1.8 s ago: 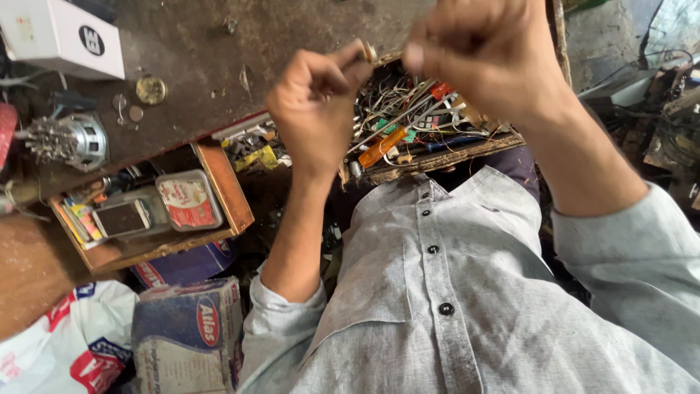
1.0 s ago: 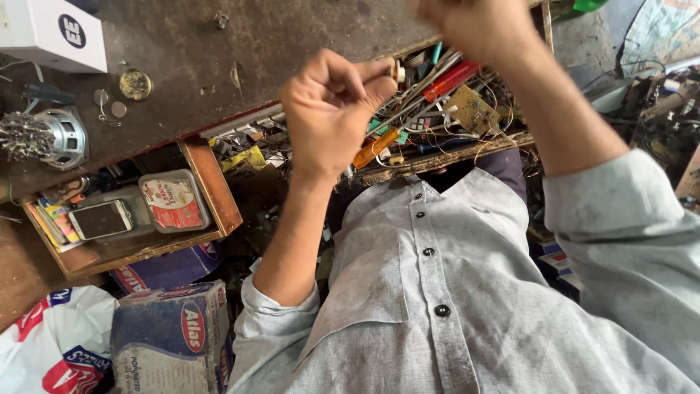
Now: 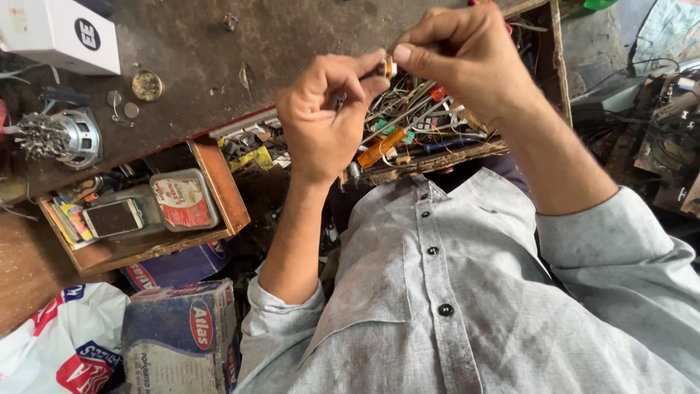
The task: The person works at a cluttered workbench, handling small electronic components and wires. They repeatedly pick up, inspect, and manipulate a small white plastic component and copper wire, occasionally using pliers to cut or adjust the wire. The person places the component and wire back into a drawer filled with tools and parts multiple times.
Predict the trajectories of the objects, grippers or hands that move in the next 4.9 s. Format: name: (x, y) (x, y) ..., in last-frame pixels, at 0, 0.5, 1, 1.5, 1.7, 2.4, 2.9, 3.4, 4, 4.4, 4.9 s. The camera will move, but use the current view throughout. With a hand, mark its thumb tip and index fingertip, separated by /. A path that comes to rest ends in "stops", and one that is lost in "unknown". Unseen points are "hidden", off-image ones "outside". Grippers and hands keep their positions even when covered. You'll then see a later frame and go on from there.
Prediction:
small white plastic bobbin: (389, 68) (390, 74) (374, 67) (403, 103) (355, 52) (395, 73) (394, 74) (400, 79) (394, 90) (375, 56) (379, 64)
thin copper wire: (392, 55) hidden hidden hidden hidden (396, 58) (393, 51) (390, 59) (387, 69) (385, 75) (380, 76)
left hand: (375, 79)/(361, 91) (369, 81)/(361, 95) (362, 72)/(355, 94) (394, 104)/(382, 113) (355, 60)/(341, 72) (376, 87)/(365, 98) (378, 85)/(365, 99) (382, 84)/(371, 99) (383, 92)/(372, 113) (363, 68)/(355, 84) (375, 73)/(359, 86)
right hand: (399, 64)/(401, 63) (412, 61)/(417, 58) (427, 50)/(442, 50) (429, 2)/(445, 5) (432, 145)/(427, 139) (403, 67)/(396, 65) (401, 42)/(408, 43) (428, 14)/(440, 20) (426, 32)/(440, 41) (413, 151)/(405, 47) (391, 84)/(383, 83)

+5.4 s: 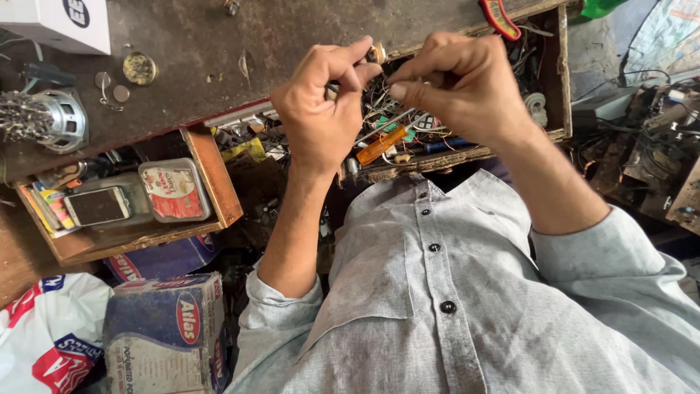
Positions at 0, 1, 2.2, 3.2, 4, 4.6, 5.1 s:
small white plastic bobbin: (377, 53) (367, 52) (391, 89) (411, 86) (400, 57) (403, 67) (363, 51)
thin copper wire: (385, 79) hidden hidden (409, 70) hidden hidden hidden
left hand: (362, 66)/(358, 79) (367, 60)/(345, 75) (385, 91)/(367, 109) (393, 95)/(374, 110) (387, 68)/(366, 85) (389, 83)/(370, 99) (362, 60)/(343, 75)
right hand: (399, 95)/(402, 86) (427, 105)/(431, 101) (478, 34)/(481, 45) (419, 61)/(424, 65) (409, 108)/(408, 102) (422, 103)/(422, 95) (442, 144)/(440, 141)

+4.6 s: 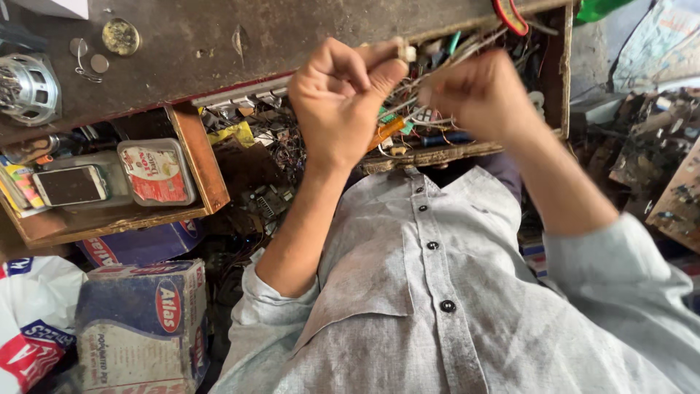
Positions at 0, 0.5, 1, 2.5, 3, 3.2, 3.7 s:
small white plastic bobbin: (407, 53) (365, 34) (384, 74) (370, 10) (378, 26) (385, 25) hidden
left hand: (391, 70)/(371, 85) (362, 44)/(342, 59) (378, 74)/(365, 92) (347, 13)/(326, 5) (377, 32)/(382, 11) (382, 31)/(384, 23) (373, 27)/(380, 17)
right hand: (423, 93)/(423, 84) (441, 136)/(438, 133) (498, 7)/(503, 31) (481, 98)/(472, 86) (493, 51)/(477, 67) (433, 48)/(443, 49) (394, 61)/(395, 62)

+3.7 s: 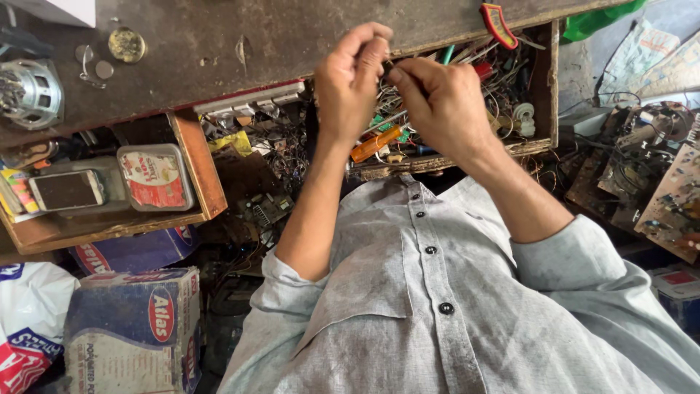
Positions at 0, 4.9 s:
left hand: (379, 38)/(386, 30) outside
right hand: (399, 71)/(399, 72) outside

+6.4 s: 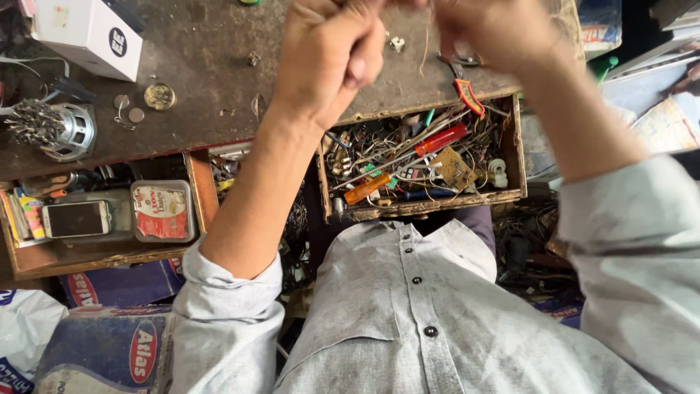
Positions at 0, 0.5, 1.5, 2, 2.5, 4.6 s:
thin copper wire: (427, 33) (414, 30) (417, 48) (422, 52) (427, 56) (435, 80)
left hand: (381, 2)/(391, 35) (391, 9)/(416, 31) (411, 3)/(430, 29) (398, 31)/(393, 50) (399, 54)/(398, 95) (405, 66)/(414, 114)
right hand: (420, 11)/(416, 35) (425, 29)/(423, 47) (432, 81)/(431, 84) (438, 78)/(432, 82) (436, 57)/(432, 61) (452, 76)/(441, 89)

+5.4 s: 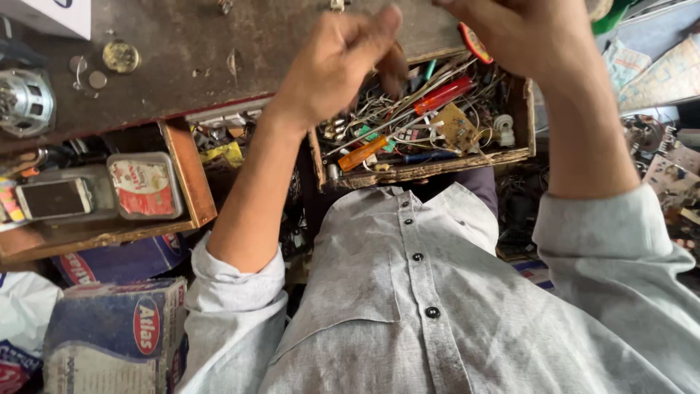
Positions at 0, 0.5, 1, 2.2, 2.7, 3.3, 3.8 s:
thin copper wire: (398, 51) (425, 52) (423, 1) (382, 35) (381, 63) (399, 25) (400, 56)
left hand: (388, 19)/(392, 66) (391, 31)/(397, 71) (409, 17)/(407, 54) (370, 66)/(410, 90) (383, 39)/(393, 66) (352, 21)/(403, 19) (390, 40)/(396, 80)
right hand: (429, 0)/(430, 8) outside/(443, 14) unknown

